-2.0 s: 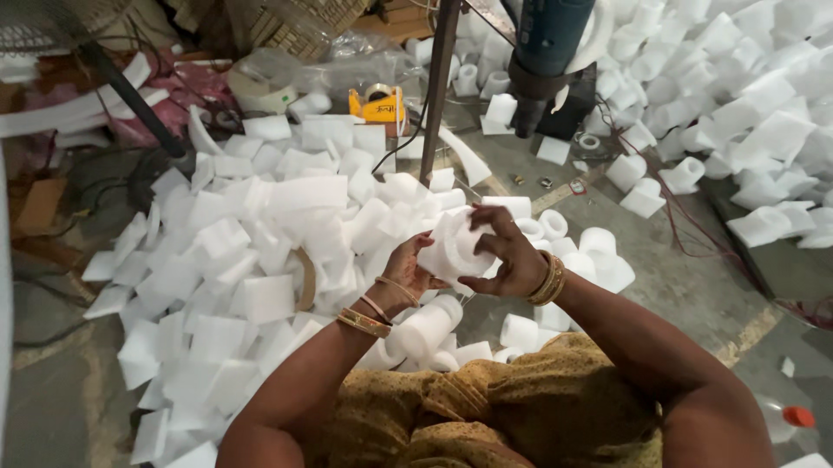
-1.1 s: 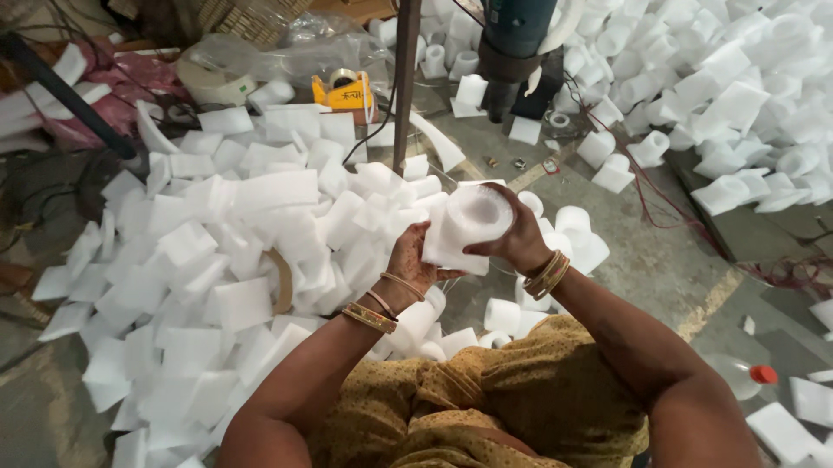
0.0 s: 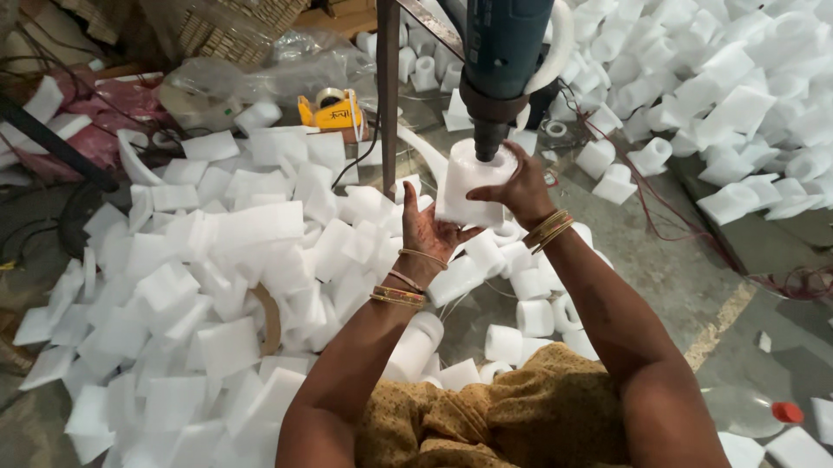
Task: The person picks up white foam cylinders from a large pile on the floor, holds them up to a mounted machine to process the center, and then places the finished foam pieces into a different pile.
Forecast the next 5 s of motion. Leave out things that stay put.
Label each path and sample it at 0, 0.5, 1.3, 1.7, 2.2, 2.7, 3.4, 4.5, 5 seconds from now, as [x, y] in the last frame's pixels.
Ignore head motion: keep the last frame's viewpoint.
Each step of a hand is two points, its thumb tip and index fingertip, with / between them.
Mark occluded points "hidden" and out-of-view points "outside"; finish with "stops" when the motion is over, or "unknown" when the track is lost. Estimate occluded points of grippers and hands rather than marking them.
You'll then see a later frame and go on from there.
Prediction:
white foam cylinder: [476, 178] [480, 165] [469, 236] [439, 295] [422, 317] [420, 306] [417, 314] hidden hidden
white foam square: [458, 211] [456, 199] [436, 247] [401, 303] [397, 332] [389, 317] [387, 318] hidden hidden
left hand: [401, 182]/[464, 184] [399, 173]/[463, 173] [394, 217]/[445, 211] [373, 268]/[419, 252] [368, 285]/[403, 263] [358, 280]/[361, 251] [361, 267]/[385, 247] [228, 319]/[227, 319] [290, 383]/[272, 364]
right hand: [468, 198]/[493, 143] [469, 183]/[499, 130] [470, 268]/[487, 197] [452, 315]/[445, 246] [431, 326]/[408, 257] [427, 288]/[414, 249] [426, 316]/[420, 253] [589, 248]/[581, 239] [463, 334]/[432, 316]

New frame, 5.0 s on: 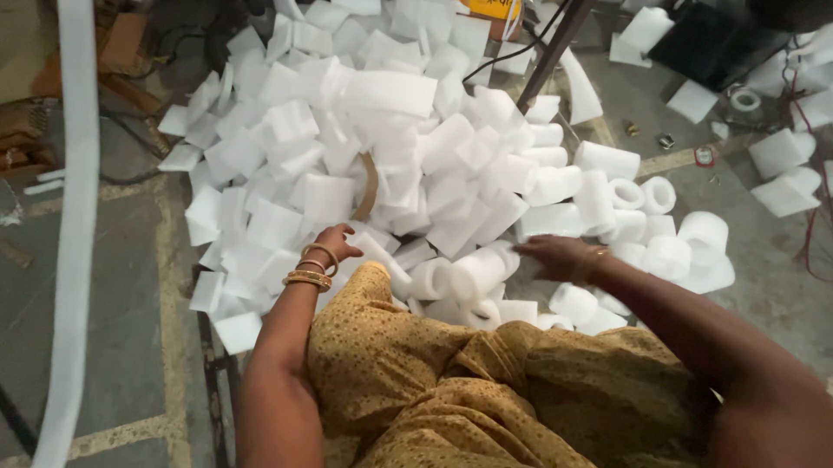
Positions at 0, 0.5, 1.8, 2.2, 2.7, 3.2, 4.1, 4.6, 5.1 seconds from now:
white foam cylinder: [476, 273] [474, 275] [541, 230] [568, 222] [586, 231] [617, 219] [660, 218] [682, 187] [734, 101]
white foam square: [371, 243] [382, 236] [501, 160] [519, 229] [505, 250] [528, 231] [573, 238] [594, 209] [628, 140]
left hand: [360, 254]/[350, 232] [377, 240]/[368, 219] [496, 172]/[487, 162] [509, 228]/[509, 220] [498, 238]/[492, 236] [520, 225]/[520, 216] [555, 202]/[581, 203] [554, 161]/[607, 172] [584, 90]/[651, 101]
right hand: [538, 279]/[513, 250] [488, 280]/[488, 276] [538, 235]/[549, 222] [566, 217]/[568, 214] [584, 224]/[574, 233] [573, 243]/[599, 198] [597, 244]/[638, 174] [622, 205]/[658, 144] [666, 127]/[722, 63]

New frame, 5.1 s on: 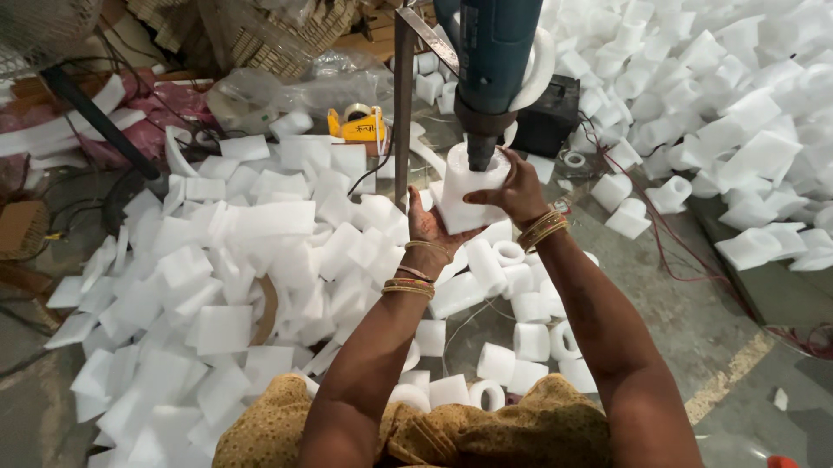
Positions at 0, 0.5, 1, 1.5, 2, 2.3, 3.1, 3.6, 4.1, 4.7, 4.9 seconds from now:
white foam cylinder: [474, 179] [475, 177] [466, 248] [475, 285] [473, 296] [467, 297] [456, 308] [458, 305] [459, 303] hidden hidden
white foam square: [458, 213] [451, 210] [442, 267] [443, 298] [443, 307] [435, 300] [425, 316] [425, 311] [427, 314] hidden hidden
left hand: [405, 185]/[462, 181] [404, 180]/[460, 177] [415, 242]/[446, 242] [436, 291]/[450, 277] [438, 298]/[449, 278] [421, 283]/[431, 253] [413, 272]/[443, 249] [401, 281]/[423, 244] [411, 264]/[441, 268] [307, 313]/[306, 312] [322, 313]/[315, 315]
right hand: [466, 201]/[486, 148] [465, 197]/[483, 148] [465, 266]/[477, 217] [474, 318]/[485, 248] [484, 313]/[494, 253] [483, 296]/[491, 251] [465, 325]/[479, 269] [469, 312]/[482, 260] [475, 289]/[471, 275] [606, 278]/[612, 281] [608, 243]/[604, 245]

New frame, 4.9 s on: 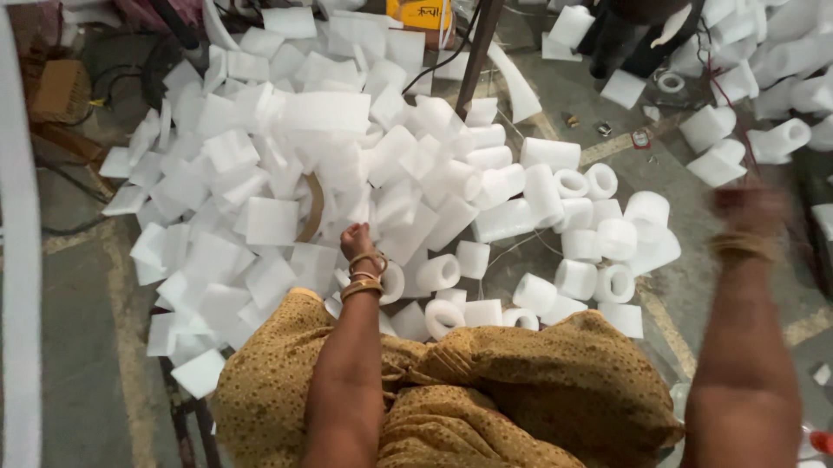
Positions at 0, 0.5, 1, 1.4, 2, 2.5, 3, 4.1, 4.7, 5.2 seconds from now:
white foam cylinder: [439, 273] [439, 273] [476, 261] [514, 332] outside [563, 322] [639, 252] [666, 85] [654, 122] hidden
white foam square: hidden [396, 209] [408, 208] [453, 206] [477, 244] [497, 249] [524, 226] [541, 139] [528, 163] [550, 206]
left hand: [366, 218]/[358, 219] [409, 229]/[401, 214] [384, 192]/[383, 197] [432, 196]/[431, 188] [465, 208]/[486, 199] [482, 205]/[507, 202] [484, 174]/[531, 181] [488, 88]/[551, 101] [491, 108]/[543, 118] [539, 216]/[558, 155]
right hand: [699, 191]/[691, 194] [469, 314]/[453, 300] [474, 264]/[482, 258] [518, 243]/[551, 225] [501, 278]/[524, 240] [523, 267]/[550, 180] [544, 223]/[582, 163] [566, 120]/[612, 59] [554, 149]/[590, 91] [589, 268]/[623, 182]

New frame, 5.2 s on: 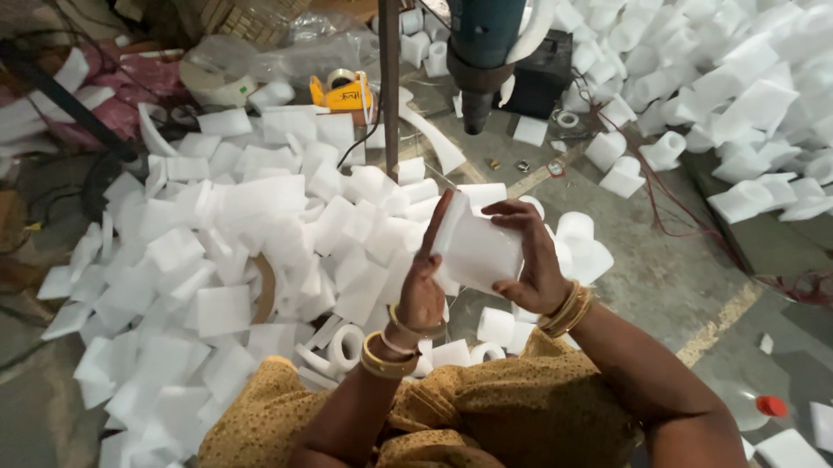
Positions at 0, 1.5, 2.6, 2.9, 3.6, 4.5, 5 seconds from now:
white foam cylinder: [484, 252] [473, 290] [463, 286] [464, 287] [460, 279] hidden hidden
white foam square: [446, 242] [439, 289] [429, 286] [430, 287] [421, 287] hidden hidden
left hand: [434, 252]/[446, 198] [430, 234]/[462, 216] [403, 237]/[431, 199] [409, 254]/[439, 203] [439, 273]/[441, 208] [355, 279]/[337, 273] [374, 284]/[351, 263]
right hand: [489, 287]/[498, 209] [486, 323]/[466, 280] [463, 322]/[464, 264] [464, 322]/[470, 268] [488, 269]/[469, 240] [534, 231]/[527, 225] [449, 332]/[420, 330]

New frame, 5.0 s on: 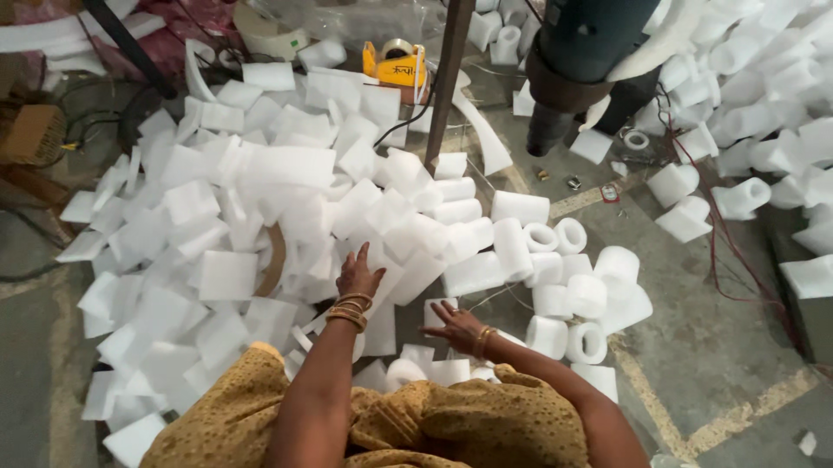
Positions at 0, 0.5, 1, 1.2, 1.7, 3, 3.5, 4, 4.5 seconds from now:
white foam cylinder: [440, 313] [464, 314] [501, 279] [480, 303] [495, 281] [521, 150] [515, 163] [506, 181] [452, 286]
white foam square: [377, 270] [363, 245] [457, 272] [456, 287] [475, 294] [488, 185] [486, 193] [478, 205] [414, 272]
left hand: [383, 271]/[365, 244] [365, 261]/[354, 245] [435, 270]/[445, 244] [439, 275]/[458, 252] [449, 266]/[470, 259] [430, 143]/[488, 153] [433, 147]/[489, 158] [434, 158]/[482, 170] [384, 256]/[425, 222]
right hand: [449, 335]/[421, 327] [466, 331]/[466, 315] [493, 314]/[514, 265] [469, 337]/[505, 253] [483, 314]/[517, 238] [508, 180]/[536, 117] [504, 187]/[532, 129] [494, 209]/[525, 144] [453, 314]/[476, 237]

